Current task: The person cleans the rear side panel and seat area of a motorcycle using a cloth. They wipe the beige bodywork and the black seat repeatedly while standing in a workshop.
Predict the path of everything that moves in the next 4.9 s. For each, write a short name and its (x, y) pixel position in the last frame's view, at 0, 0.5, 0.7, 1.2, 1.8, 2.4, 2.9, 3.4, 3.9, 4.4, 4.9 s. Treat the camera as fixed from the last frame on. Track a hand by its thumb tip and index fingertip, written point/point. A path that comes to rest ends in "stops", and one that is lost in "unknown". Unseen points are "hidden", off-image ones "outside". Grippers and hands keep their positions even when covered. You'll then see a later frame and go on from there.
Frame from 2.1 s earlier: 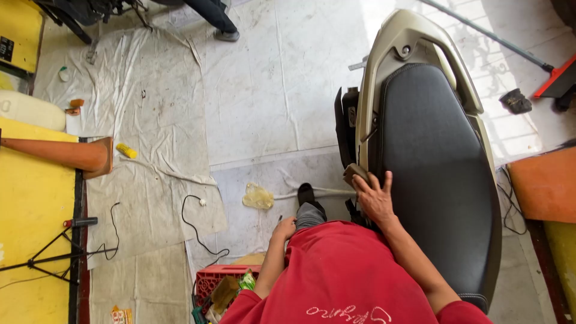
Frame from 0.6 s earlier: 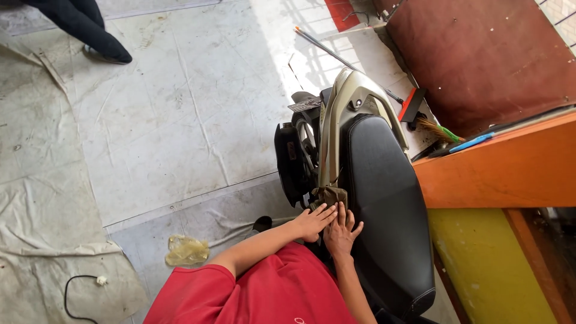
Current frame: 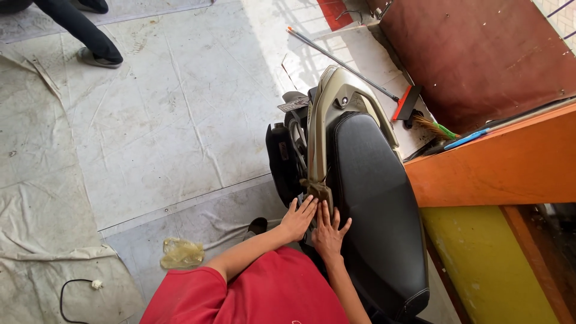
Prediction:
brown cloth: (320, 193) (308, 190) (305, 209) (311, 200) (301, 190) (298, 194) (298, 205) (293, 212) (301, 206) (295, 210) (299, 205)
left hand: (303, 230)/(317, 204) (303, 215)/(308, 188) (303, 238)/(305, 210) (299, 225)/(311, 202) (296, 203)/(305, 188) (294, 208)/(300, 189) (296, 219)/(303, 209) (291, 224)/(299, 216) (299, 220)/(306, 208) (295, 228)/(302, 218) (301, 220)/(302, 211)
right hand: (319, 228)/(322, 203) (326, 215)/(331, 193) (350, 217)/(371, 201) (370, 230)/(390, 225) (336, 207)/(363, 196) (334, 211)/(361, 199) (332, 209)/(360, 200) (335, 218)/(356, 200) (372, 206)/(364, 212) (362, 216)/(352, 221) (365, 214)/(352, 219)

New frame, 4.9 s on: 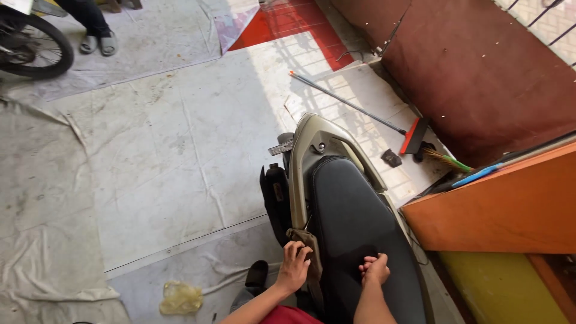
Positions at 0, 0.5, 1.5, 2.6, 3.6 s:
brown cloth: (306, 245) (312, 250) (289, 228) (287, 253) (294, 244)
left hand: (309, 262)/(310, 252) (318, 252)/(309, 243) (300, 230)/(290, 224) (306, 262)/(298, 250) (306, 251)/(303, 238)
right hand: (381, 253)/(367, 259) (384, 253)/(365, 252) (366, 236)/(354, 243) (362, 240)/(345, 245) (371, 237)/(352, 241)

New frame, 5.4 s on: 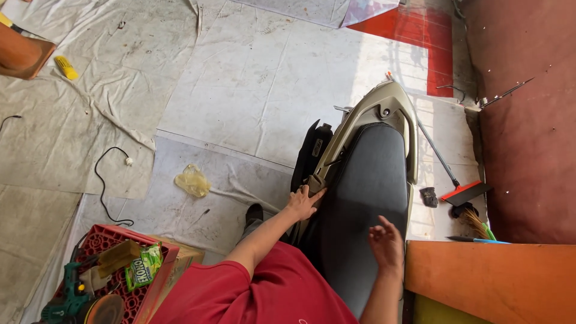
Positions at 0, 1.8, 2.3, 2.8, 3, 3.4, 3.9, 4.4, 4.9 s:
brown cloth: (314, 186) (307, 187) (318, 180) (322, 189) (320, 183) (331, 176) (322, 199) (334, 180) (333, 186)
black phone: hidden hidden hidden hidden hidden (397, 199) (392, 176) (391, 176) (391, 184)
left hand: (314, 213)/(324, 190) (304, 210)/(315, 192) (315, 201)/(327, 181) (317, 207)/(332, 189) (317, 205)/(330, 185) (329, 199)/(338, 177) (324, 226)/(334, 204) (333, 209)/(344, 187) (329, 212)/(342, 189)

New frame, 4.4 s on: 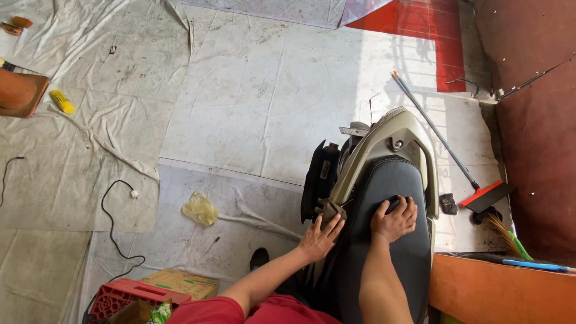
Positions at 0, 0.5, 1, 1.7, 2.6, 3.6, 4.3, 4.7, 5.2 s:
brown cloth: (331, 213) (332, 220) (333, 225) (332, 225) (320, 217) (321, 218) (315, 230) (322, 221) (316, 258)
black phone: (393, 205) (394, 213) (399, 204) (393, 205) (388, 204) (389, 202) stops
left hand: (333, 246)/(343, 222) (330, 248)/(341, 225) (336, 255)/(347, 231) (338, 243)/(339, 227) (326, 229)/(319, 218) (328, 234)/(318, 220) (329, 245)/(313, 221) (331, 234)/(315, 211) (328, 262)/(312, 239)
right hand: (387, 202)/(399, 197) (388, 208)/(400, 204) (391, 203)/(403, 198) (387, 202)/(399, 196) (381, 202)/(395, 196) (381, 200)/(397, 194) (381, 191)/(397, 184) (379, 197)/(393, 190) (381, 197)/(395, 190)

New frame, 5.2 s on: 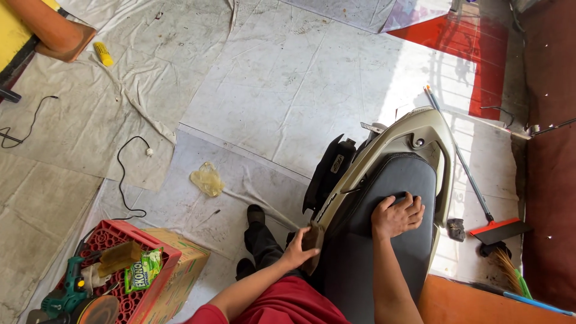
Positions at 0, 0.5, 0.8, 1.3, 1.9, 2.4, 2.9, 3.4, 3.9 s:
brown cloth: (311, 242) (312, 240) (324, 220) (318, 232) (324, 229) (343, 198) (328, 221) (313, 239) (338, 209)
left hand: (322, 249)/(313, 224) (319, 248)/(312, 222) (331, 230)/(321, 206) (324, 241)/(313, 217) (328, 241)/(322, 216) (345, 215)/(341, 191) (329, 235)/(326, 210) (314, 253)/(310, 227) (339, 225)/(331, 201)
right hand: (392, 196)/(409, 192) (393, 195)/(410, 190) (395, 196)/(411, 193) (396, 199)/(412, 196) (399, 199)/(415, 196) (400, 200)/(416, 195) (396, 204)/(412, 199) (395, 206)/(412, 203) unknown

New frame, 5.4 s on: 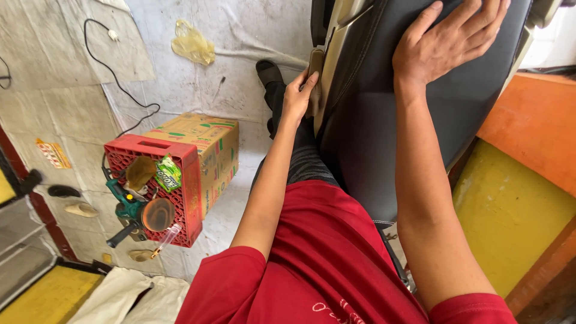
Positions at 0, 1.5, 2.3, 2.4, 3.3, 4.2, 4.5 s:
brown cloth: (314, 74) (305, 81) (305, 91) (307, 88) (311, 89) outside (322, 10)
black phone: (445, 12) outside outside outside outside outside outside
left hand: (317, 74)/(310, 67) (306, 89)/(306, 76) (306, 97)/(307, 87) (308, 95)/(309, 87) (316, 94)/(312, 85) (311, 21)/outside (320, 33)/(323, 16)
right hand: (439, 4)/outside outside outside outside outside outside outside

